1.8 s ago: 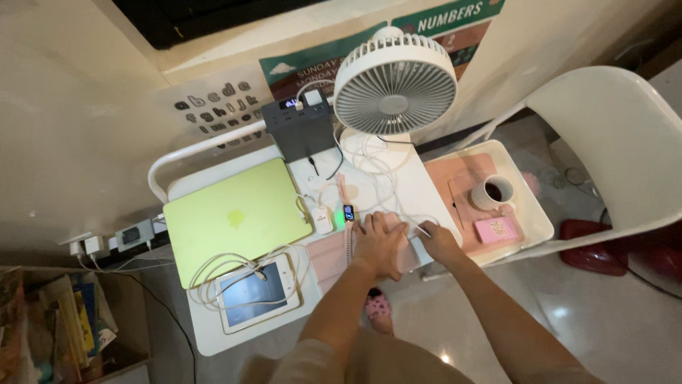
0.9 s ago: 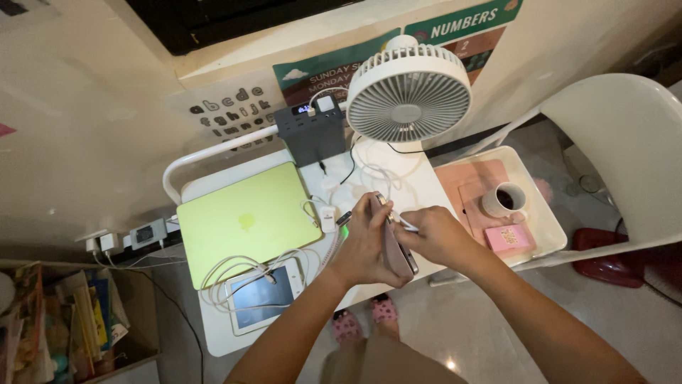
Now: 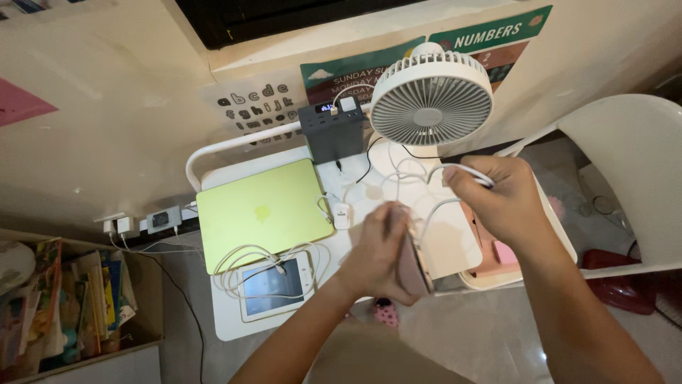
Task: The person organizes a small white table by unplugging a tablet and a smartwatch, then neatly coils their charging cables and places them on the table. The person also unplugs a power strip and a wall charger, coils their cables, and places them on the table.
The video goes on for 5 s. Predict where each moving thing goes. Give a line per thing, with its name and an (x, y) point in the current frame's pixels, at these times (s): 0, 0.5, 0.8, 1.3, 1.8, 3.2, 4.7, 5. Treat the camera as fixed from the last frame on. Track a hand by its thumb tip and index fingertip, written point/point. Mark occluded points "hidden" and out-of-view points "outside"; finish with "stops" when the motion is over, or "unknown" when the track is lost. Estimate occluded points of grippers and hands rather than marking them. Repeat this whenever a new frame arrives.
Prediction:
tablet in pink case: (412, 259) (363, 275) (356, 266) (373, 265) (367, 266) stops
long white tablet charging cable: (442, 176) (431, 185) (416, 191) (411, 199) (430, 201) (392, 211) (401, 186) (399, 169)
smartwatch with pink strap: (373, 219) (373, 219) (373, 219) (373, 219) (376, 219) (358, 190) (331, 209) (335, 222)
left hand: (415, 299)/(406, 212) (405, 319)/(421, 243) (401, 302)/(409, 233) (395, 250)/(389, 231) (365, 218)/(365, 213) (366, 201)/(356, 188) (347, 212)/(345, 202) (349, 221)/(344, 217)
right hand: (449, 175)/(453, 192) (449, 151)/(448, 173) (421, 164)/(418, 182) (422, 170)/(433, 196) (429, 206)/(442, 214) (387, 263)/(389, 226) (397, 162)/(394, 160) (402, 153)/(404, 155)

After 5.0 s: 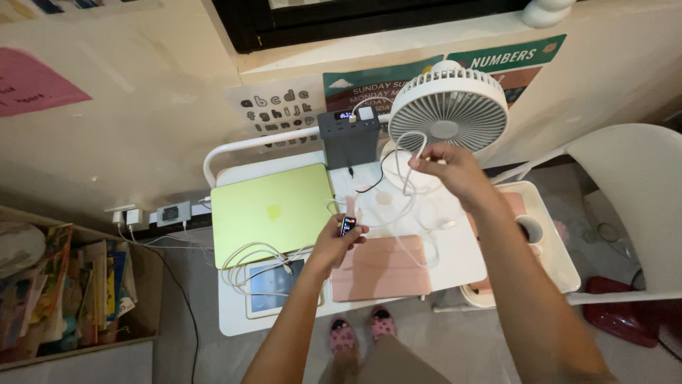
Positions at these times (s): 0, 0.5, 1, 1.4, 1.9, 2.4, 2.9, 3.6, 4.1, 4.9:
long white tablet charging cable: (411, 179) (402, 84) (458, 168) (464, 166) (379, 200) (397, 193) (378, 247) (374, 258) (379, 262) (379, 262)
smartwatch with pink strap: (347, 226) (359, 229) (364, 226) (364, 226) (364, 226) (364, 226) (358, 220) (345, 201) (348, 202) (319, 199)
white smartwatch USB charging cable: (372, 99) (372, 99) (372, 99) (372, 99) (372, 99) (372, 99) (372, 99) (372, 99) (404, 182) (389, 175)
left hand: (358, 228)/(353, 224) (363, 234)/(354, 220) (370, 192)/(346, 149) (405, 242)/(412, 242) (356, 173)/(370, 160) (362, 208)/(360, 206) (366, 241)/(352, 220) (352, 207)/(354, 202) (360, 213)/(351, 187) (362, 217)/(340, 175)
right hand: (414, 164)/(416, 166) (438, 95)/(441, 102) (479, 136)/(458, 156) (526, 90)/(519, 101) (401, 233)/(408, 167) (408, 213)/(408, 216) (399, 261)/(401, 251) (382, 280)/(373, 248) (405, 197)/(390, 193) (378, 187)/(371, 178)

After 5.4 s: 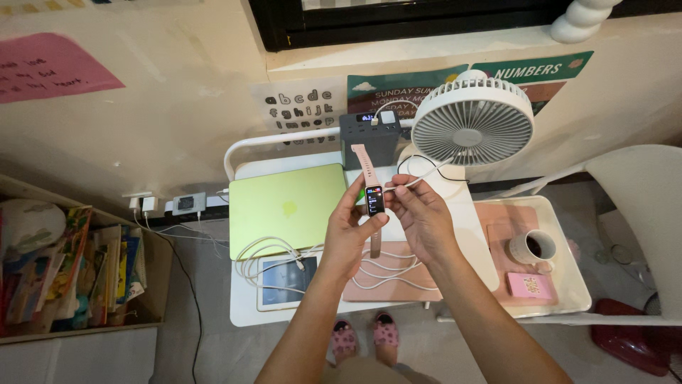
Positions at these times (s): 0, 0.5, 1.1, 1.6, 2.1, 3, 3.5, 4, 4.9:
smartwatch with pink strap: (375, 201) (337, 171) (327, 153) (316, 151) (308, 150) (300, 143) (301, 128) (356, 149) (373, 169)
white smartwatch USB charging cable: (418, 178) (382, 143) (378, 146) (376, 139) (368, 135) (361, 122) (307, 77) (362, 111) (446, 118)
left hand: (387, 221)/(366, 174) (349, 189)/(338, 154) (352, 184)/(338, 149) (348, 186)/(335, 152) (343, 185)/(330, 153) (339, 183)/(327, 152) (337, 170)/(320, 138) (373, 186)/(357, 148) (379, 190)/(360, 155)
right hand: (403, 189)/(397, 180) (402, 155)/(398, 156) (377, 119)/(378, 114) (378, 122)/(380, 123) (380, 125)/(378, 126) (377, 107)/(380, 106) (344, 128)/(338, 134) (375, 164)/(368, 159) (444, 125)/(438, 108)

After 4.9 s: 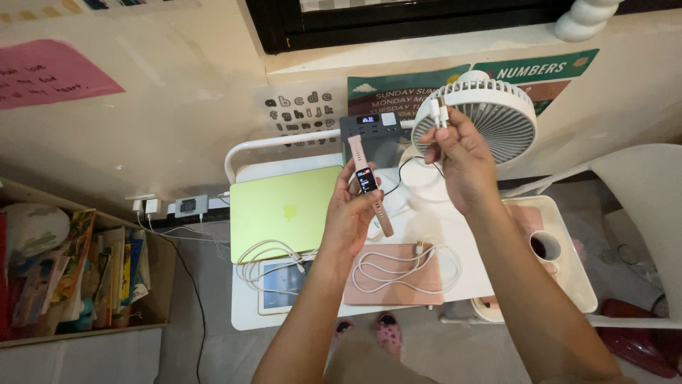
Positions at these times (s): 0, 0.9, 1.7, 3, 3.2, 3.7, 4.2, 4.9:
smartwatch with pink strap: (367, 181) (341, 186) (427, 226) (417, 221) (417, 213) (425, 204) (420, 216) (413, 232)
white smartwatch USB charging cable: (437, 133) (460, 253) (463, 237) (455, 243) (454, 230) (464, 229) (470, 202) (441, 188)
left hand: (378, 194)/(359, 159) (358, 190)/(341, 172) (400, 242)/(403, 197) (384, 219)/(369, 225) (381, 217)/(366, 229) (385, 223)/(385, 208) (418, 243)/(418, 220) (397, 239)/(407, 237)
right hand: (442, 129)/(437, 111) (466, 220)/(447, 219) (448, 237)/(442, 229) (432, 232)/(432, 230) (429, 224)/(429, 213) (436, 214)/(437, 217) (430, 215)/(417, 184) (436, 191)/(427, 178)

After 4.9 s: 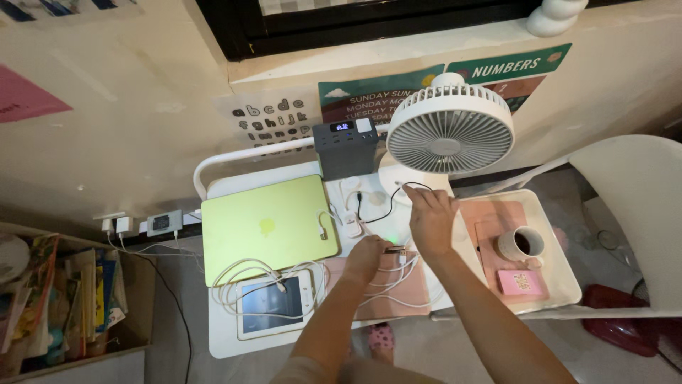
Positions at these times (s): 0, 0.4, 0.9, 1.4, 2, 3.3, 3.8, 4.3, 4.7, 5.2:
smartwatch with pink strap: (394, 249) (384, 240) (377, 238) (390, 226) stops
white smartwatch USB charging cable: (418, 211) (408, 225) (408, 225) (408, 225) (408, 225) (408, 225) (408, 225) (408, 225) hidden hidden
left hand: (380, 251)/(390, 248) (383, 244)/(387, 245) (367, 236)/(371, 222) (350, 219)/(348, 211) (253, 229)/(271, 206) outside/(106, 326) unknown
right hand: (416, 203)/(407, 190) (388, 228)/(381, 218) (381, 226)/(377, 215) (385, 218)/(382, 208) (424, 200)/(406, 182) (523, 248)/(490, 199) (555, 290)/(540, 240) (468, 291)/(467, 252) (214, 348)/(185, 327) (84, 293)/(72, 283)

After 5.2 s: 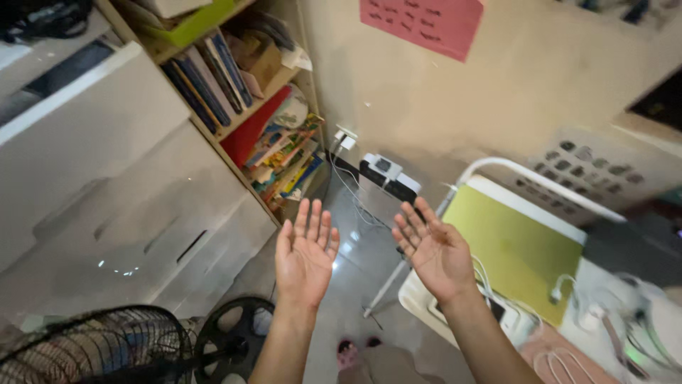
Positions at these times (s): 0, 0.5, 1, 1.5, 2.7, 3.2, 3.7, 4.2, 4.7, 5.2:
white wall charger with cable: (340, 135) (340, 135) (340, 135) (340, 135) (337, 132) (342, 143) (335, 153) (340, 134) (404, 104) (466, 139)
left hand: (289, 219)/(308, 198) (292, 174)/(309, 154) (298, 112)/(315, 102) (292, 66)/(310, 60) (339, 136)/(333, 134) (344, 139)/(340, 149) (336, 151)/(333, 154) (339, 134)/(346, 138) (394, 95)/(414, 109) (461, 125)/(479, 148)
right hand: (435, 220)/(418, 201) (414, 167)/(398, 153) (411, 120)/(403, 106) (386, 83)/(382, 71) (365, 142)/(364, 138) (366, 148)/(365, 144) (361, 152)/(360, 150) (358, 144)/(356, 140) (408, 127)/(402, 123) (474, 175)/(470, 171)

